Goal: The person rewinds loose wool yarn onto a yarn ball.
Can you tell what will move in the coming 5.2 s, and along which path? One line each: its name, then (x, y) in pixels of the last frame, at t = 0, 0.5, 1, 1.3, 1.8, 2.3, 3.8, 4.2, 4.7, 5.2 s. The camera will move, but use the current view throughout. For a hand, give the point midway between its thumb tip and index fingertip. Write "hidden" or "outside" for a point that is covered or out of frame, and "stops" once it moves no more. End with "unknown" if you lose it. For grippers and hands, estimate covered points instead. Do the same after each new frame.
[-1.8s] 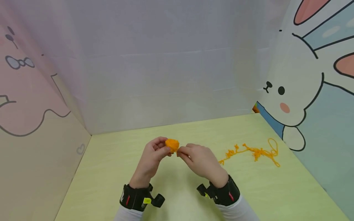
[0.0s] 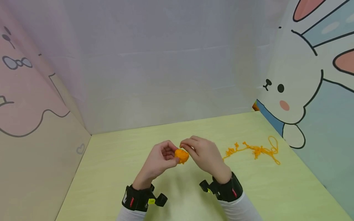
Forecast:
orange yarn ball: (181, 156) (169, 141) (171, 142) (175, 146) (179, 153) (182, 158) (171, 144) (174, 148) (179, 155) (180, 157)
left hand: (178, 156) (166, 142) (168, 143) (172, 146) (177, 153) (178, 159) (169, 144) (173, 149) (177, 156) (177, 157)
right hand: (181, 147) (176, 159) (177, 160) (179, 154) (181, 149) (180, 149) (179, 157) (181, 153) (182, 148) (182, 149)

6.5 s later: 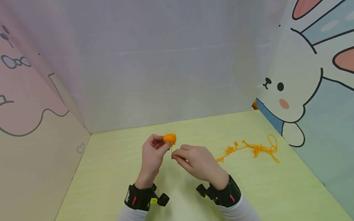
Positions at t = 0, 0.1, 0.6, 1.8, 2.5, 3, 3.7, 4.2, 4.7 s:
orange yarn ball: (170, 139) (170, 140) (179, 148) (167, 139) (168, 138) (177, 148) (182, 162) (166, 144) (166, 138)
left hand: (167, 141) (168, 142) (176, 149) (165, 138) (167, 139) (175, 148) (179, 161) (163, 142) (164, 138)
right hand: (173, 158) (174, 157) (182, 146) (176, 159) (178, 160) (185, 150) (184, 147) (176, 157) (177, 159)

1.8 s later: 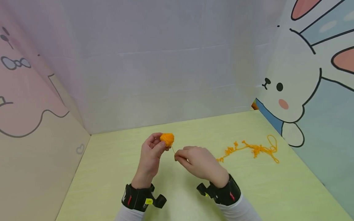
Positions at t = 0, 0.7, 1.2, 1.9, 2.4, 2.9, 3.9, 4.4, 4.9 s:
orange yarn ball: (167, 139) (168, 139) (177, 148) (182, 162) (166, 144) (166, 138) (181, 161) (175, 159) (164, 140)
left hand: (165, 139) (167, 139) (175, 149) (179, 161) (163, 143) (164, 139) (178, 160) (172, 158) (161, 140)
right hand: (176, 160) (178, 160) (185, 150) (184, 147) (176, 157) (177, 159) (185, 147) (181, 150) (174, 161)

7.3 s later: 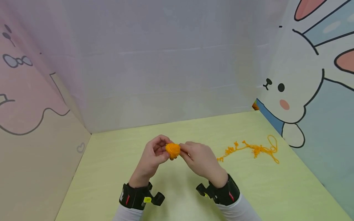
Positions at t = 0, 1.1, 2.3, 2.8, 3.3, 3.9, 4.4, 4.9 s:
orange yarn ball: (173, 150) (178, 158) (166, 137) (175, 144) (181, 153) (181, 154) (169, 138) (173, 140)
left hand: (170, 149) (176, 158) (165, 138) (174, 144) (180, 153) (179, 154) (167, 139) (171, 141)
right hand: (177, 154) (179, 150) (176, 160) (184, 147) (187, 144) (184, 146) (179, 156) (182, 154)

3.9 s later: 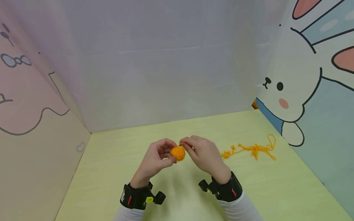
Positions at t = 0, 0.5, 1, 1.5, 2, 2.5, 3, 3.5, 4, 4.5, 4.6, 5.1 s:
orange yarn ball: (178, 153) (167, 137) (171, 139) (172, 141) (179, 150) (180, 155) (170, 141) (168, 140) (174, 148) (179, 157) (179, 159) (172, 145)
left hand: (176, 153) (165, 139) (169, 141) (170, 143) (177, 151) (178, 156) (168, 142) (167, 142) (173, 150) (177, 158) (177, 159) (170, 145)
right hand: (180, 145) (176, 156) (178, 154) (178, 156) (183, 148) (181, 146) (176, 158) (180, 156) (185, 149) (185, 145) (184, 146) (179, 156)

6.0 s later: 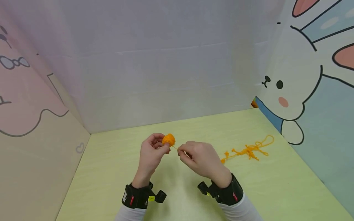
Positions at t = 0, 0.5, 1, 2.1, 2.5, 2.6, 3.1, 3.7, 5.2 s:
orange yarn ball: (169, 140) (172, 144) (177, 152) (170, 138) (177, 146) (179, 148) (182, 155) (168, 138) (181, 159)
left hand: (167, 141) (171, 145) (176, 152) (168, 140) (176, 148) (177, 150) (179, 156) (166, 140) (178, 160)
right hand: (179, 154) (181, 150) (182, 147) (178, 157) (185, 148) (185, 147) (183, 146) (178, 158) (184, 148)

